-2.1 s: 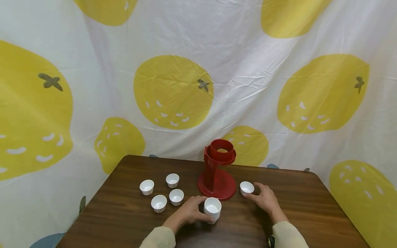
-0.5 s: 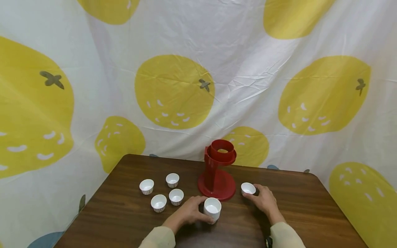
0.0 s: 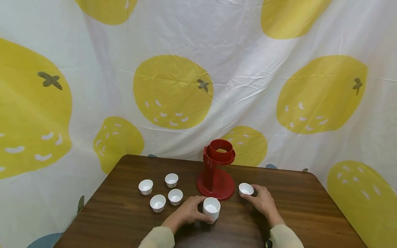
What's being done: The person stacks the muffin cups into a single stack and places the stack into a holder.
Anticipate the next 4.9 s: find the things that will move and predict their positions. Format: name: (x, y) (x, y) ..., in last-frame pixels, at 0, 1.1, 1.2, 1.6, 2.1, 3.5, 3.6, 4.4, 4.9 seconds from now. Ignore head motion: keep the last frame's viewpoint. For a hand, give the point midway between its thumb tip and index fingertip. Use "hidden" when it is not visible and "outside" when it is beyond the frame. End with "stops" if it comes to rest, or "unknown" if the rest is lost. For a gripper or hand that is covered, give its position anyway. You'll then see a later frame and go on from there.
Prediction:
white paper muffin cup: (246, 190) (244, 193) (243, 193) (240, 194) (237, 193) (223, 194) (221, 195) (214, 199) (213, 202)
right hand: (246, 186) (243, 189) (243, 190) (240, 190) (237, 190) (222, 191) (221, 192) (215, 197) (214, 198)

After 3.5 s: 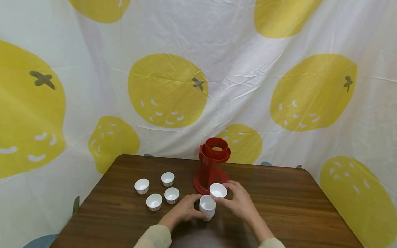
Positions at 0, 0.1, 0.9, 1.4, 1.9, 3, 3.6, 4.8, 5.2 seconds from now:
white paper muffin cup: (218, 192) (216, 192) (210, 197) (209, 200) (208, 203) stops
left hand: (210, 203) (210, 203) (210, 204) (209, 204) (209, 203) (208, 204) (205, 203) (177, 183) (162, 178)
right hand: (218, 189) (217, 189) (211, 194) (210, 196) (210, 198) (208, 200) stops

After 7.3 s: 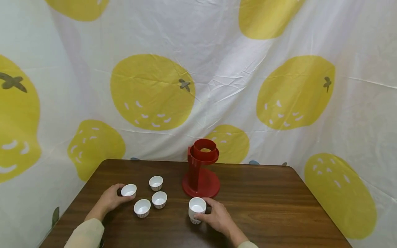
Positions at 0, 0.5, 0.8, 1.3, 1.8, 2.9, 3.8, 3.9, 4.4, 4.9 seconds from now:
white paper muffin cup: (128, 192) (127, 188) (130, 185) (142, 179) (155, 178) (180, 181) (193, 190) (195, 191) (196, 197) (198, 200)
left hand: (135, 188) (134, 185) (137, 181) (148, 175) (159, 174) (184, 177) (196, 186) (196, 188) (198, 192) (200, 197)

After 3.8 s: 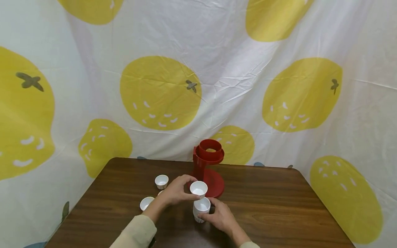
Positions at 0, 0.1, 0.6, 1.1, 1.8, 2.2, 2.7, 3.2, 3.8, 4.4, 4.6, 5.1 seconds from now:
white paper muffin cup: (198, 189) (200, 190) (201, 196) (202, 200) (201, 204) stops
left hand: (201, 186) (201, 187) (203, 192) (204, 196) (203, 199) (199, 197) (190, 191) (178, 186) (157, 189) (153, 193) (153, 195) (154, 198)

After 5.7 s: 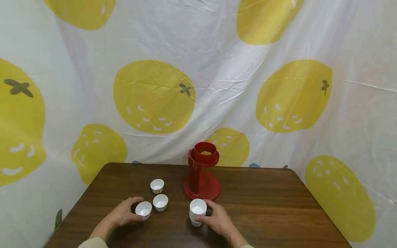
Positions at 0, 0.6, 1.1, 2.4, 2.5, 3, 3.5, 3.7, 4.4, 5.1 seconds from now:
white paper muffin cup: (143, 210) (142, 208) (142, 203) (156, 189) (157, 188) (166, 186) (174, 186) (176, 186) (188, 190) (195, 196)
left hand: (150, 204) (150, 203) (150, 198) (162, 185) (163, 184) (172, 183) (179, 183) (181, 183) (193, 186) (198, 193)

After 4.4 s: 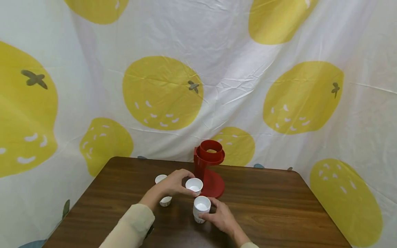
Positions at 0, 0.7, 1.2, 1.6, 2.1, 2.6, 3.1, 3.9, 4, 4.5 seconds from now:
white paper muffin cup: (194, 187) (200, 193) (201, 197) (202, 200) stops
left hand: (198, 183) (203, 190) (204, 194) (205, 196) (205, 199) (203, 199) (198, 199) (189, 196) (188, 195) (181, 189)

